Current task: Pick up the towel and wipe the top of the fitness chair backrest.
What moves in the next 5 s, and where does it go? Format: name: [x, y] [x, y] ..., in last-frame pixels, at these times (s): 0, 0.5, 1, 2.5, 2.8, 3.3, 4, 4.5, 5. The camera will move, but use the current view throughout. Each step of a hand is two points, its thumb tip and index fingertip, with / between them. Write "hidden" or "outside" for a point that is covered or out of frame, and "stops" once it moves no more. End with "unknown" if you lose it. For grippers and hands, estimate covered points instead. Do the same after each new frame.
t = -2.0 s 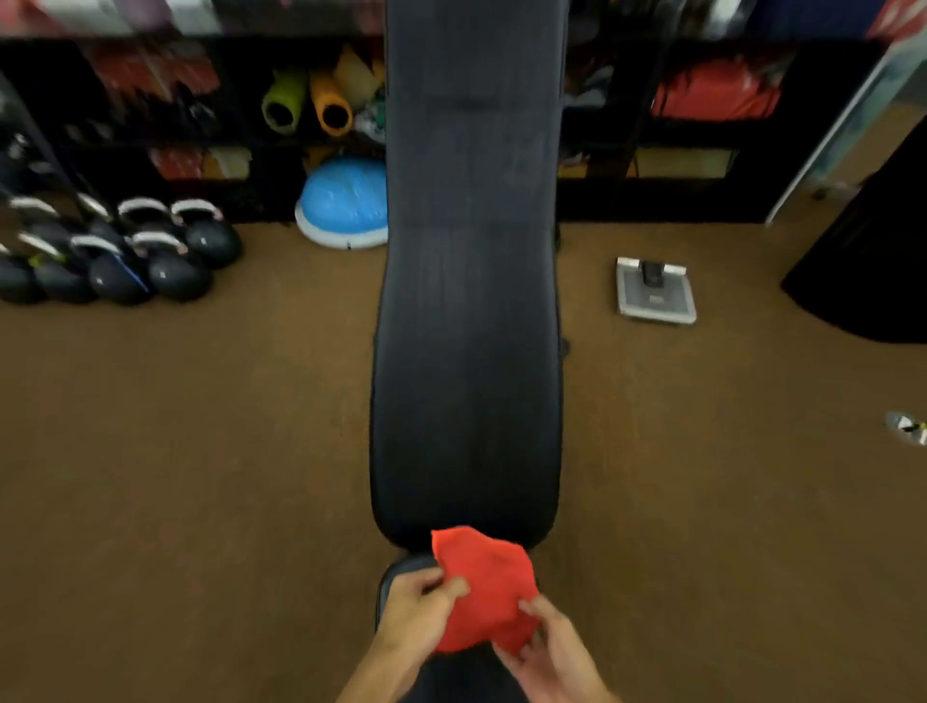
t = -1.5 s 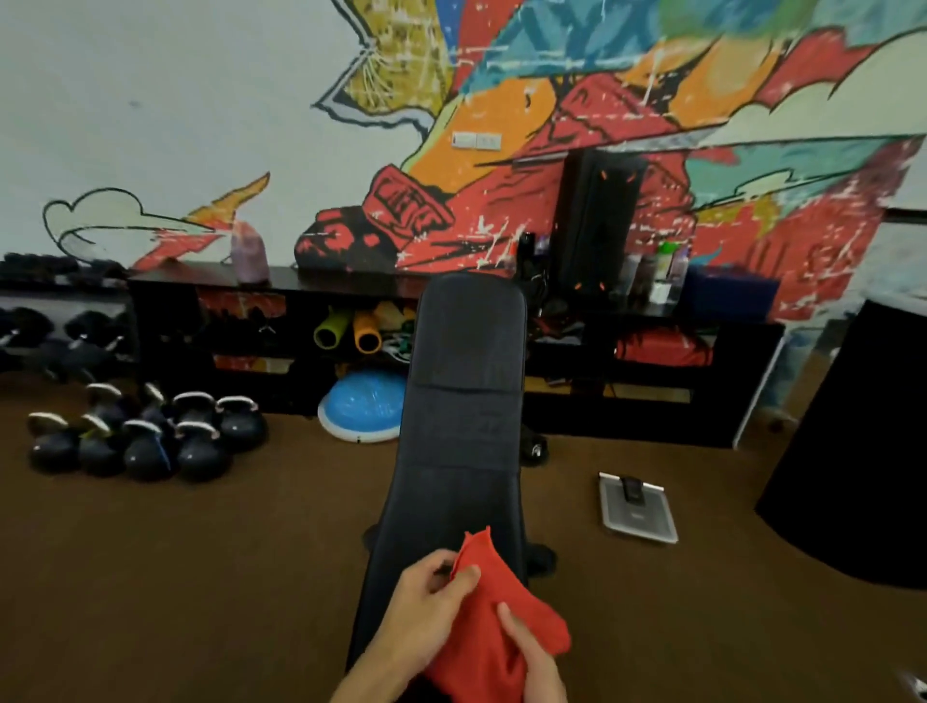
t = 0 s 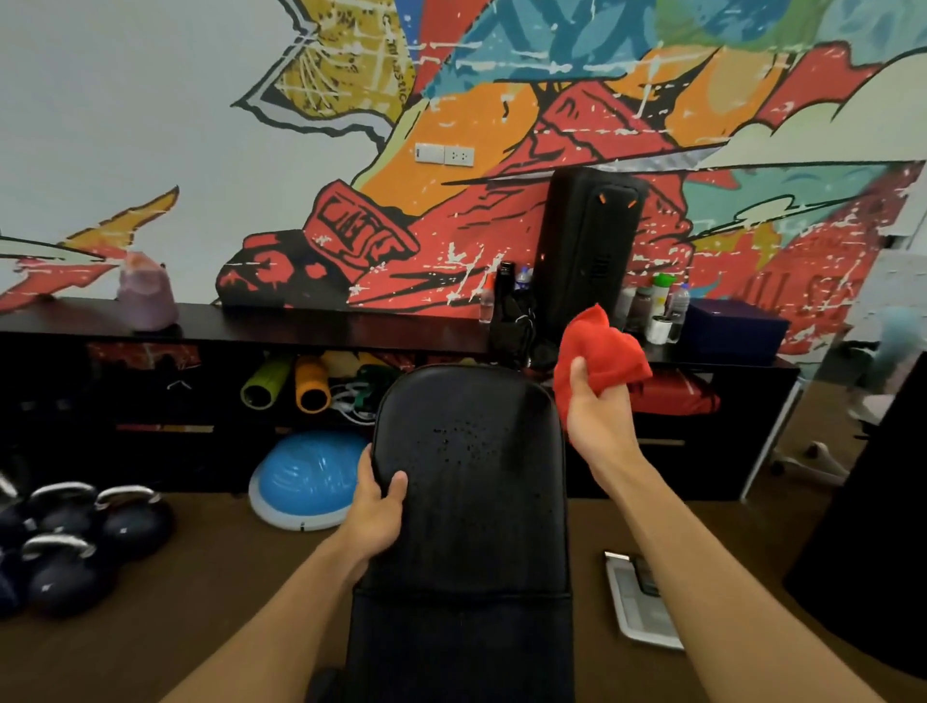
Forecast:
red towel: [598, 359] [438, 383] [456, 385] [525, 394] [443, 383] [362, 498] [370, 475] [472, 378] [570, 508]
left hand: [401, 467]/[374, 439] [401, 469]/[371, 440] [402, 469]/[375, 437] [402, 467]/[380, 436] [405, 469]/[375, 440] [404, 557]/[394, 532] [402, 553]/[392, 526] [402, 417]/[385, 394] [444, 391]/[436, 357]
right hand: [577, 357]/[582, 347] [432, 426]/[424, 365] [495, 413]/[447, 364] [540, 422]/[529, 365] [436, 410]/[413, 362] [368, 537]/[366, 534] [391, 513]/[363, 503] [494, 396]/[462, 352] [557, 517]/[564, 469]

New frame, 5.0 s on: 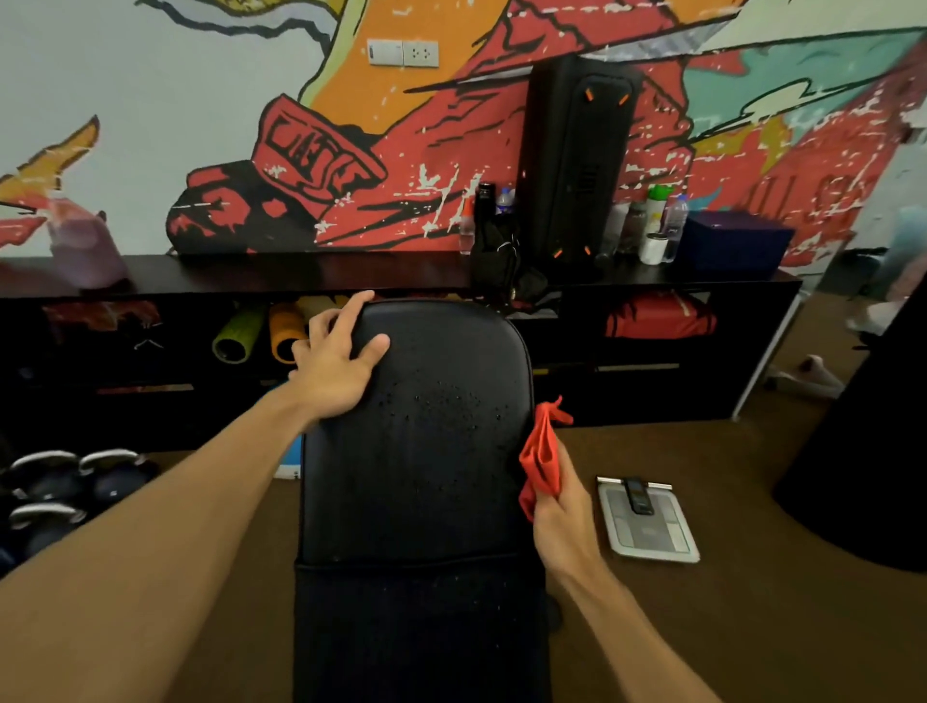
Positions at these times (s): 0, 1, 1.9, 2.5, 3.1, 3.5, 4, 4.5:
red towel: [542, 458] [522, 503] [520, 535] [476, 335] [342, 408] [296, 462] [316, 484] [311, 265]
left hand: [385, 333]/[375, 292] [383, 333]/[372, 295] [384, 334]/[372, 293] [310, 315]/[308, 298] [225, 369]/[308, 370] [224, 399]/[308, 389] [310, 456]/[332, 439] [336, 285]/[348, 288]
right hand: [528, 467]/[533, 415] [524, 544]/[534, 457] [534, 585]/[514, 494] [450, 358]/[442, 280] [312, 466]/[277, 394] [289, 362]/[269, 371] [263, 409]/[293, 403] [494, 344]/[500, 321]

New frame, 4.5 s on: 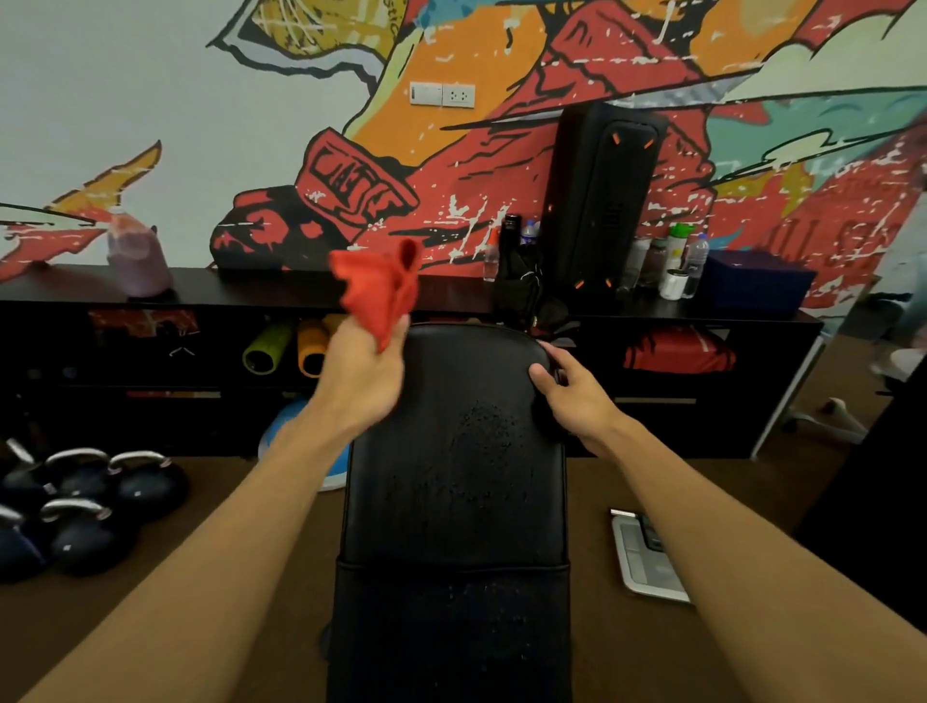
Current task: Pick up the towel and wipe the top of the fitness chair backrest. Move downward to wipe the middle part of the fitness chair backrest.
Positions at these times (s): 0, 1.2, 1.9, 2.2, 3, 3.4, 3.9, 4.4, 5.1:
red towel: [377, 290] [379, 547] [405, 345] [386, 436] [502, 360] [529, 417] [546, 471] [605, 401] [520, 425]
left hand: [397, 309]/[406, 312] [356, 610]/[382, 514] [403, 353]/[415, 316] [376, 467]/[373, 408] [526, 386]/[547, 325] [533, 377]/[557, 373] [567, 378]/[520, 423] [433, 410]/[412, 352] [431, 444]/[410, 372]
right hand: [529, 368]/[534, 348] [535, 366]/[537, 346] [536, 362]/[537, 344] [537, 363]/[538, 344] [542, 370]/[537, 346] [527, 421]/[540, 376] [591, 417]/[511, 426] [594, 367]/[577, 366] [555, 484]/[511, 403]

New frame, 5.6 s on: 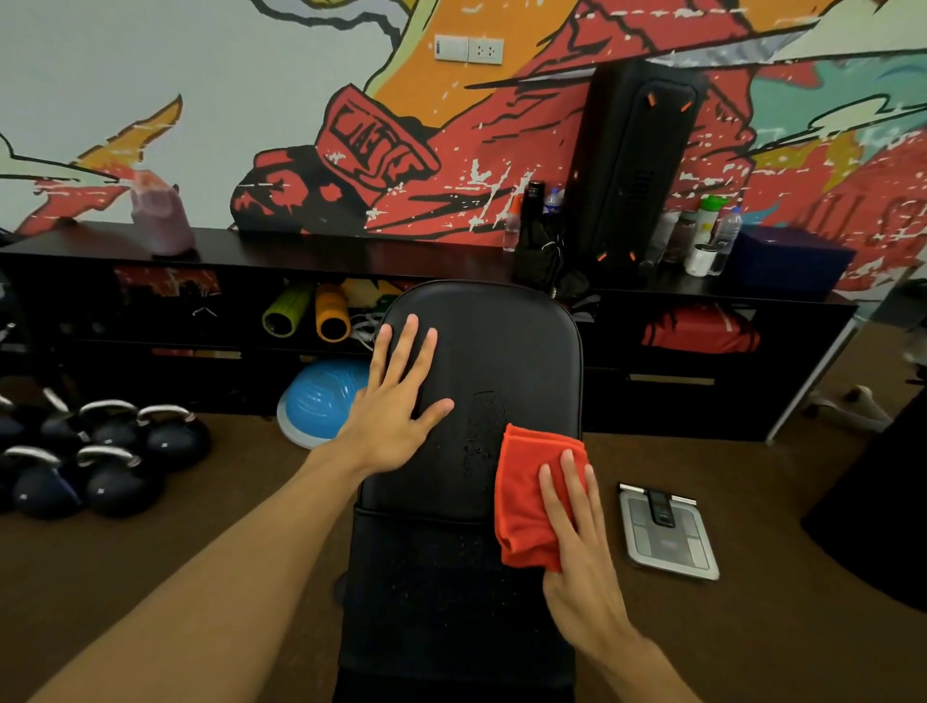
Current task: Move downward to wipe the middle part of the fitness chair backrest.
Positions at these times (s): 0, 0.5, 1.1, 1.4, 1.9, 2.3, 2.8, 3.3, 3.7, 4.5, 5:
red towel: [539, 493] [540, 315] [556, 497] [534, 512] [406, 492] [527, 500] [528, 325] [408, 355] [401, 376] [391, 382] [536, 320]
left hand: [448, 400]/[429, 328] [447, 401]/[429, 329] [447, 400]/[431, 329] [374, 408]/[364, 384] [329, 413]/[388, 425] [340, 417]/[385, 420] [369, 413]/[390, 423] [328, 415]/[382, 408] [313, 424]/[385, 429] [331, 424]/[384, 417] [346, 420]/[394, 418]
right hand: [558, 556]/[551, 462] [563, 353]/[556, 289] [561, 565]/[575, 469] [499, 556]/[549, 479] [351, 563]/[393, 471] [507, 575]/[523, 469] [553, 372]/[541, 297] [395, 417]/[352, 350] [445, 407]/[370, 366] [413, 423]/[351, 380] [553, 364]/[550, 287]

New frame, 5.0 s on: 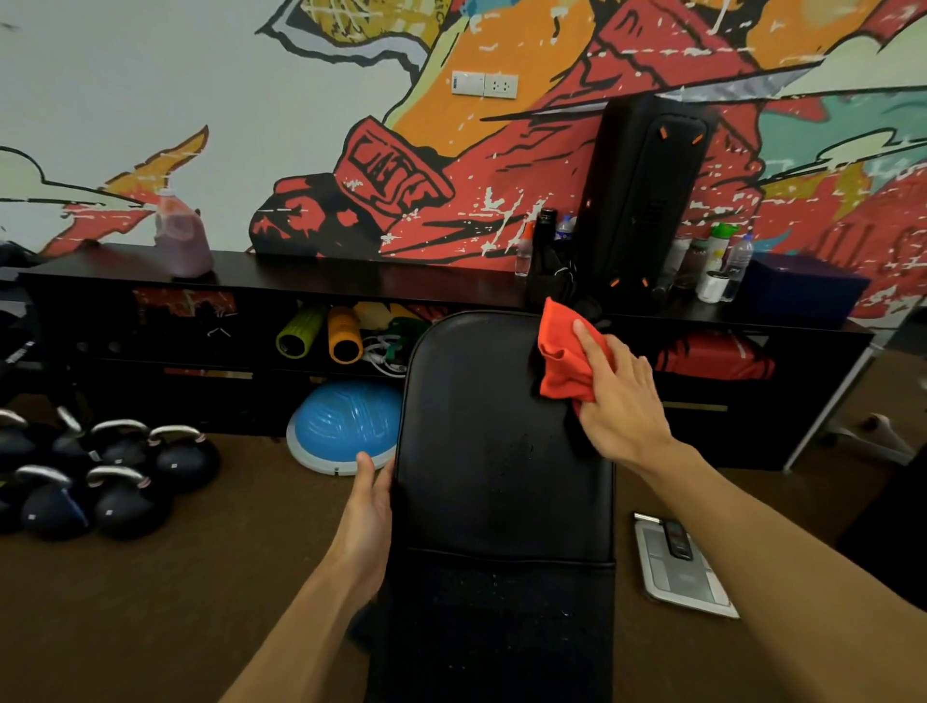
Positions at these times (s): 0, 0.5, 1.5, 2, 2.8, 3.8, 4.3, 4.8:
red towel: [568, 352] [442, 361] [457, 354] [554, 365] [559, 448] [453, 344] [386, 498] [430, 344]
left hand: [378, 451]/[423, 449] [391, 453]/[433, 451] [390, 452]/[438, 452] [392, 449]/[431, 457] [375, 456]/[421, 454] [385, 539]/[410, 557] [381, 560]/[401, 574] [382, 528]/[399, 542]
right hand: [584, 396]/[582, 319] [418, 410]/[399, 342] [463, 398]/[425, 331] [546, 427]/[538, 343] [594, 511]/[541, 426] [453, 391]/[417, 331] [382, 557]/[388, 532] [449, 367]/[418, 337]

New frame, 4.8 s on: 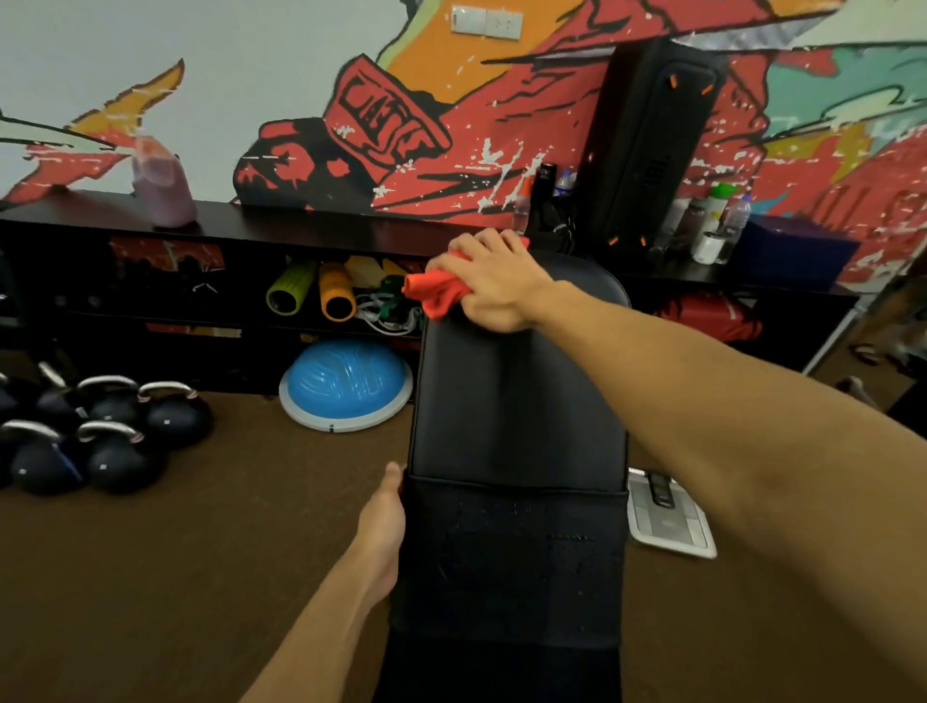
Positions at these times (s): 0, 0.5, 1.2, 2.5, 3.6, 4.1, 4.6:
red towel: [449, 281] [497, 371] [575, 261] [450, 509] [401, 440] [574, 461] [677, 424]
left hand: [401, 464]/[415, 479] [414, 392]/[414, 405] [414, 392]/[412, 394] [407, 401]/[455, 410] [399, 466]/[420, 449] [405, 467]/[424, 483] [403, 465]/[420, 482]
right hand: [470, 303]/[435, 275] [513, 433]/[472, 360] [580, 270]/[572, 247] [468, 573]/[427, 496] [413, 492]/[373, 416] [598, 525]/[562, 432] [633, 423]/[639, 410]

